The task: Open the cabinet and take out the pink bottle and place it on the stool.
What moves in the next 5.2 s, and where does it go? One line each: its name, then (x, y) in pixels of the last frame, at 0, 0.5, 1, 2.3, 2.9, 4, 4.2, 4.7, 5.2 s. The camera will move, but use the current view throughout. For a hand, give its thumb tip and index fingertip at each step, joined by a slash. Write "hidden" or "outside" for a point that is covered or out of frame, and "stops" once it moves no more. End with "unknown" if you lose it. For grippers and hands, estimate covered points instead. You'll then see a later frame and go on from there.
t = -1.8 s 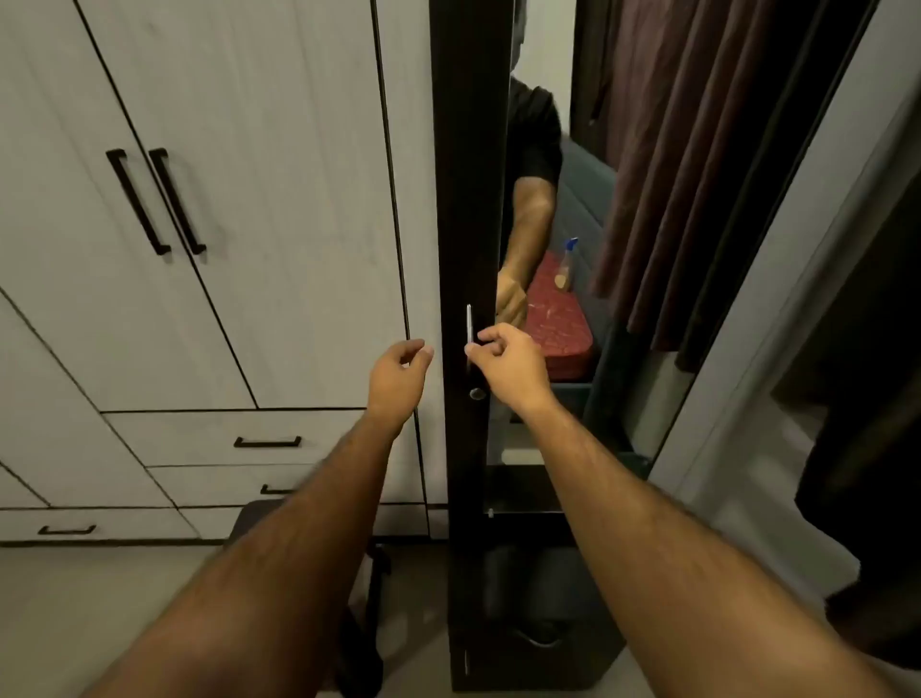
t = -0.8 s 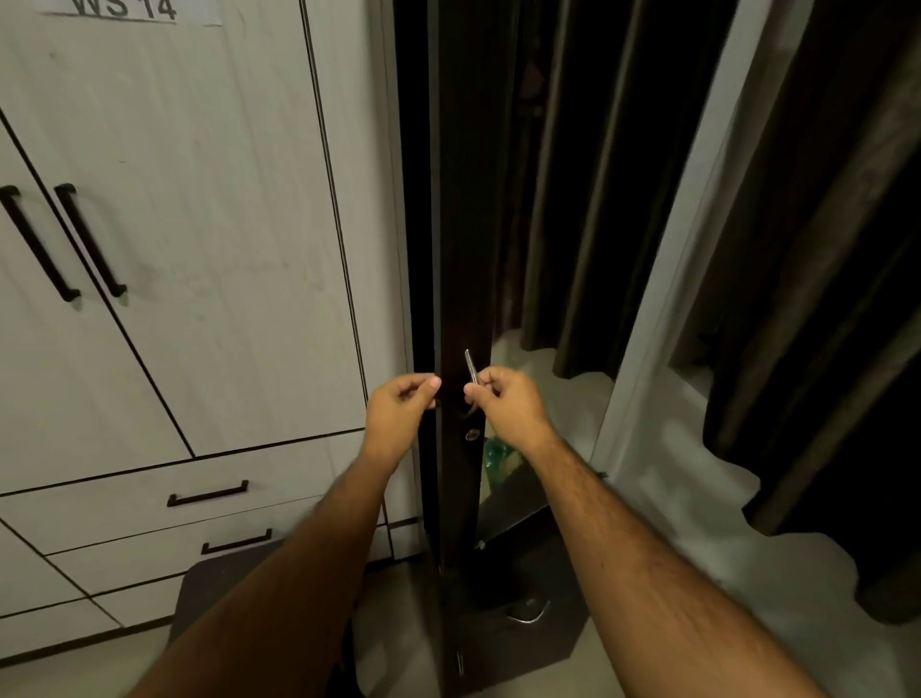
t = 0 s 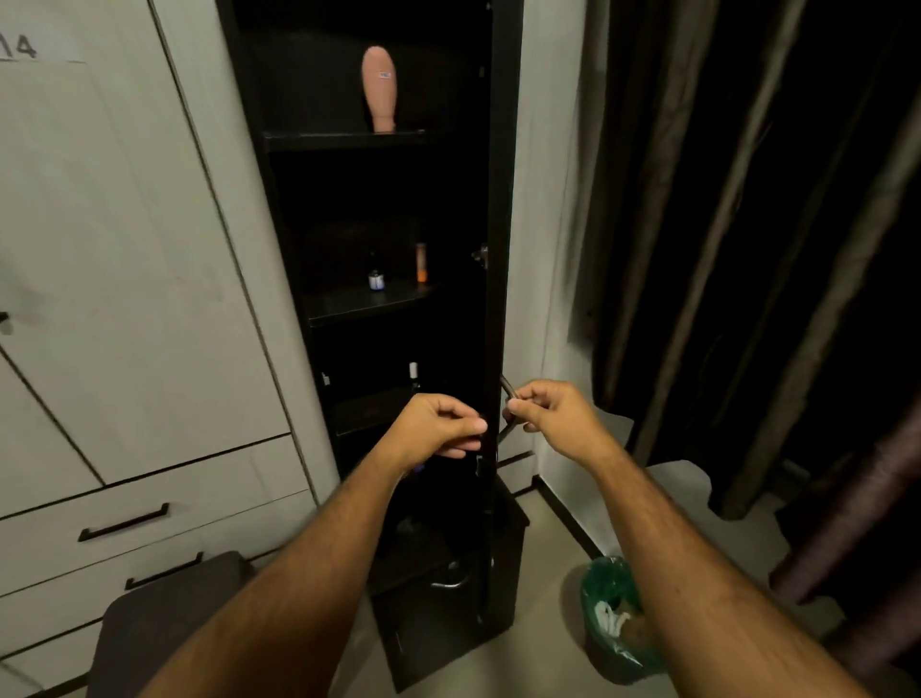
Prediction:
dark mirrored cabinet door: (499, 281) (575, 266) (588, 266) (581, 144) stops
pink bottle: (380, 88) (380, 88) (380, 88) (380, 88) (380, 88) (386, 84) (384, 80) (356, 56) (197, 120)
left hand: (482, 423)/(483, 418) (606, 417)/(588, 394) (627, 421)/(615, 384) (419, 329)/(406, 289) (363, 135)/(353, 88) (379, 95)/(367, 75) (378, 91)/(365, 69) (349, 67)/(337, 38) (190, 131)/(178, 109)
right hand: (509, 403)/(507, 407) (621, 383)/(605, 385) (658, 379)/(634, 378) (461, 319)/(472, 309) (400, 118)/(412, 109) (391, 94)/(390, 72) (390, 90)/(390, 68) (362, 63)/(363, 45) (203, 124)/(209, 113)

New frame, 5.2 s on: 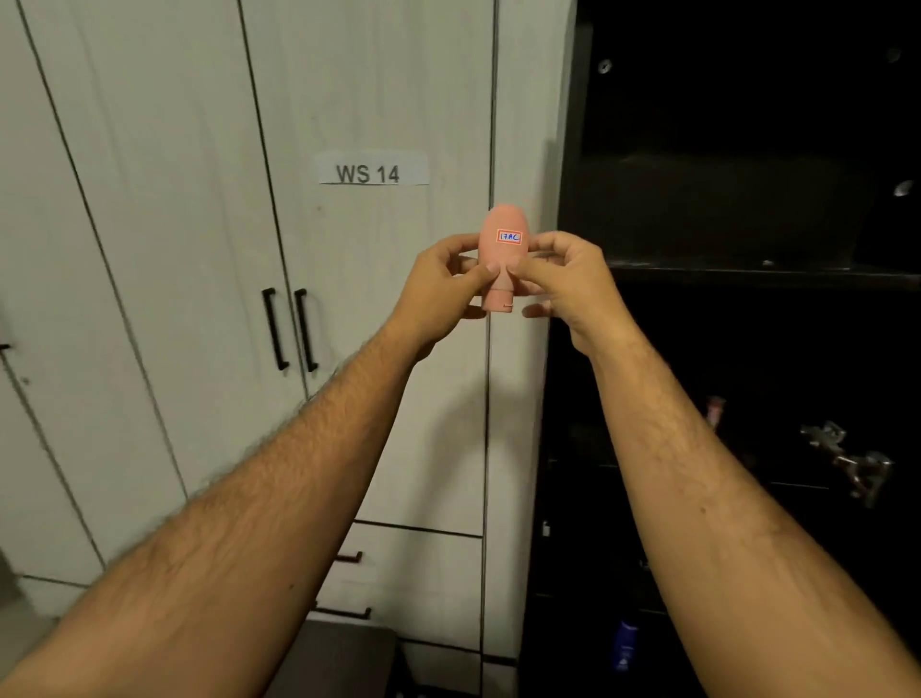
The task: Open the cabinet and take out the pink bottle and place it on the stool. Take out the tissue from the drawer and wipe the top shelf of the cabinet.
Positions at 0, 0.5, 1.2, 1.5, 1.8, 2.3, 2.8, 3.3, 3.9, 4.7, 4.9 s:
pink bottle: (502, 255) (344, 361) (294, 504) (295, 576) (309, 643) (324, 691) stops
left hand: (492, 265)/(486, 241) (332, 371)/(334, 353) (286, 510)/(286, 500) (280, 585)/(283, 577) (290, 653)/(295, 642) outside/(311, 688) (318, 693)/(315, 689) (373, 693)/(370, 678) outside outside outside
right hand: (507, 259)/(514, 246) (348, 367)/(350, 358) (291, 506)/(301, 498) (293, 574)/(301, 570) (307, 642)/(315, 639) (328, 691)/(334, 687) outside/(344, 697) outside outside outside outside

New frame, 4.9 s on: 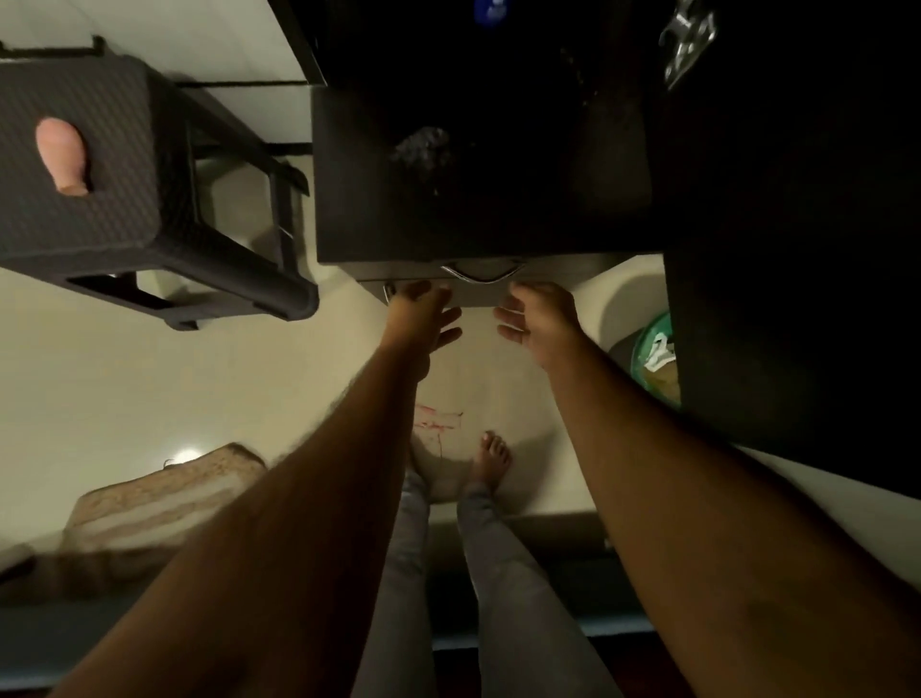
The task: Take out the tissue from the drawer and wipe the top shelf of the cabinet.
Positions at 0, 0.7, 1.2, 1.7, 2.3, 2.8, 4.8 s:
black drawer with metal handle: (481, 269) (488, 289) (488, 299) (492, 352) (493, 390) stops
left hand: (447, 293)/(436, 287) (456, 310)/(453, 311) (456, 309)/(449, 309) (462, 394)/(462, 375) (465, 359)/(457, 313) (468, 361)/(463, 307) (418, 401)/(410, 424)
right hand: (512, 288)/(508, 288) (506, 309)/(508, 315) (509, 292)/(523, 318) (514, 371)/(518, 384) (512, 308)/(505, 302) (502, 298)/(495, 306) (560, 413)/(556, 413)

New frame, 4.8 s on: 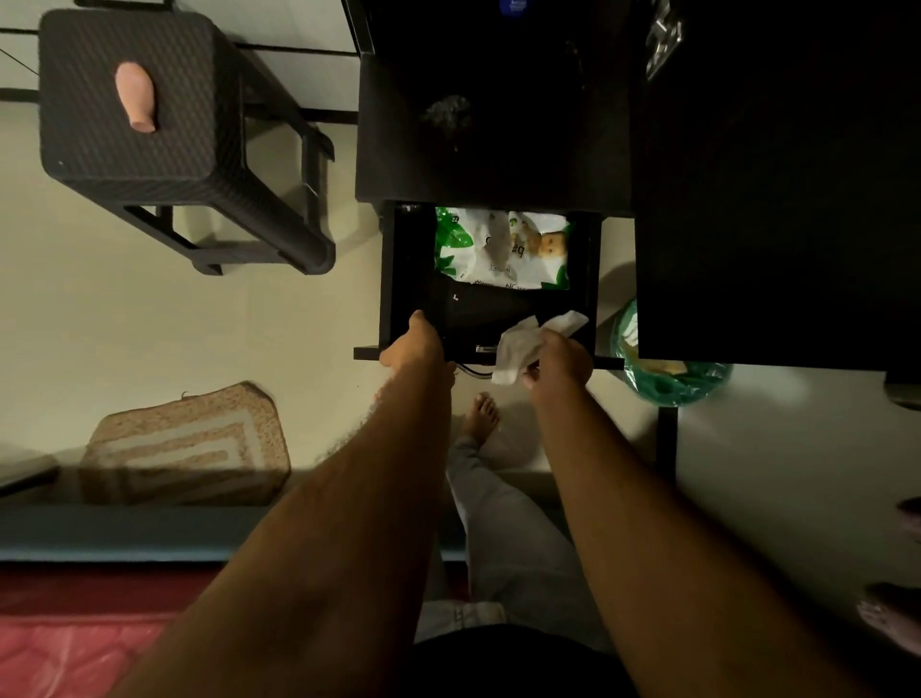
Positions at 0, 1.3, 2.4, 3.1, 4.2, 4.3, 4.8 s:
black drawer with metal handle: (489, 317) (482, 203) hidden hidden hidden hidden hidden
white tissue: (527, 344) (524, 119) hidden hidden hidden hidden hidden
left hand: (427, 314)/(418, 338) (502, 37)/(497, 100) unknown
right hand: (540, 335)/(537, 334) (526, 80)/(524, 88) unknown

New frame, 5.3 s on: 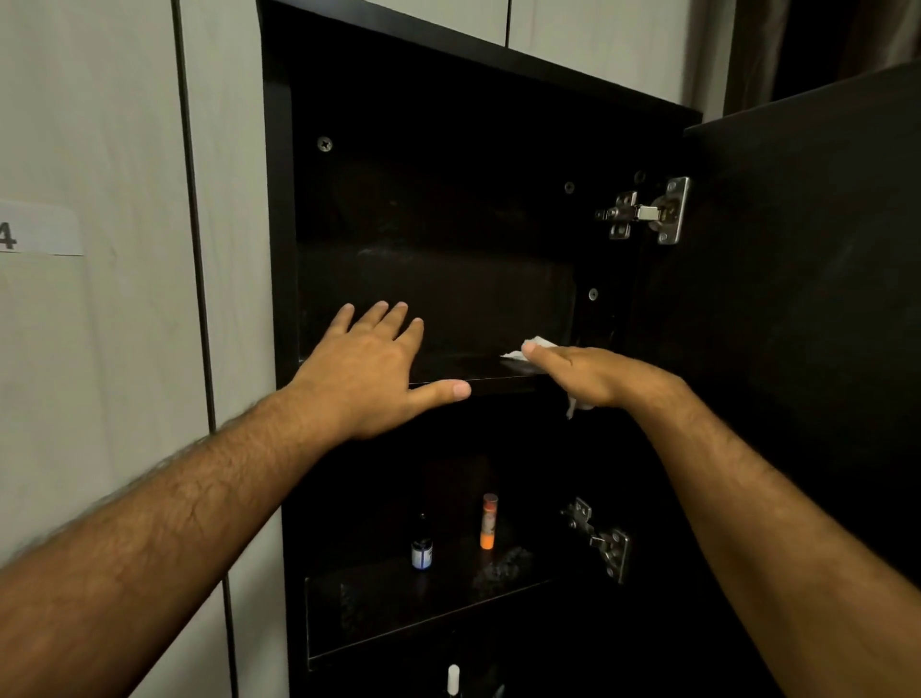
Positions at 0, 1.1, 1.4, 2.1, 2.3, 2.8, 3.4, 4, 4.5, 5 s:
white tissue: (535, 353) (543, 355) (546, 360) (498, 350) (501, 379) (467, 383) (453, 381) (372, 388) (347, 395) (357, 395)
left hand: (464, 387)/(422, 316) (464, 409)/(414, 322) (463, 420)/(416, 322) (426, 385)/(386, 251) (388, 385)/(319, 242) (376, 410)/(299, 263) (345, 412)/(278, 274) (309, 381)/(268, 277) (295, 383)/(264, 288) (287, 381)/(263, 291)
right hand: (524, 342)/(519, 351) (498, 316)/(521, 352) (519, 327)/(530, 353) (441, 332)/(456, 355) (458, 327)/(469, 346) (438, 329)/(434, 350) (409, 332)/(421, 349) (331, 349)/(333, 356) (317, 365)/(317, 367) (309, 366)/(320, 370)

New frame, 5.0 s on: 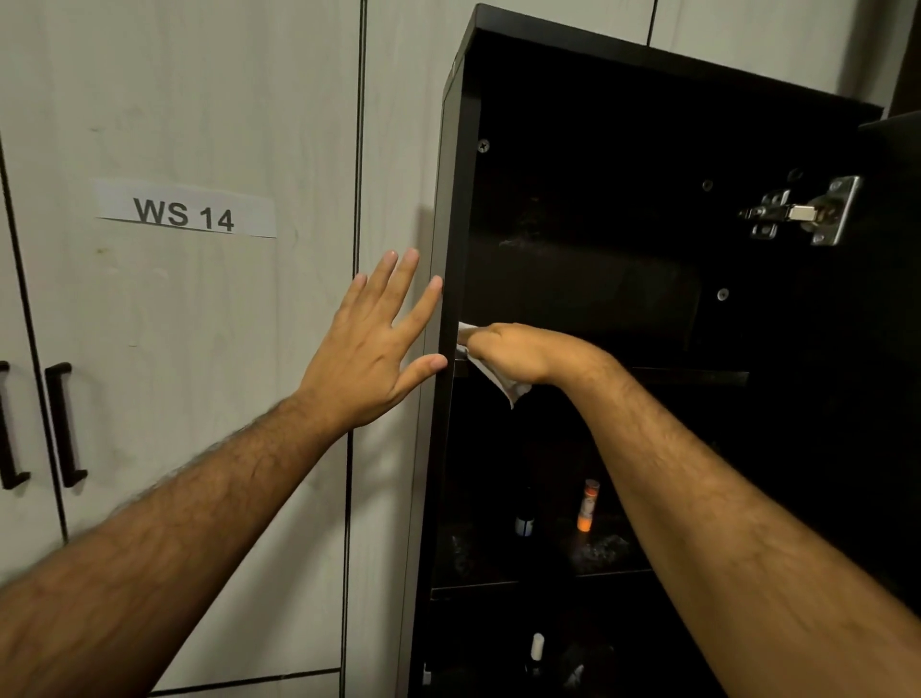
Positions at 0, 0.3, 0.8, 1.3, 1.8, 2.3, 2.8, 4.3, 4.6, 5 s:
white tissue: (492, 370) (498, 375) (475, 377) (476, 390) (493, 389) (631, 393) (633, 392) (647, 387) (673, 388) (667, 385)
left hand: (445, 350)/(431, 273) (446, 348)/(432, 275) (443, 348)/(430, 278) (442, 347)/(424, 286) (447, 352)/(440, 278) (508, 350)/(511, 284) (573, 337)/(581, 273) (617, 322)/(609, 261) (599, 326)/(587, 267) (603, 313)/(588, 256)
right hand: (460, 340)/(459, 345) (467, 351)/(468, 379) (461, 344)/(449, 356) (460, 351)/(457, 366) (485, 366)/(467, 335) (624, 377)/(596, 348) (624, 379)/(597, 349) (671, 347)/(658, 362) (645, 338)/(644, 358) (636, 340)/(626, 350)

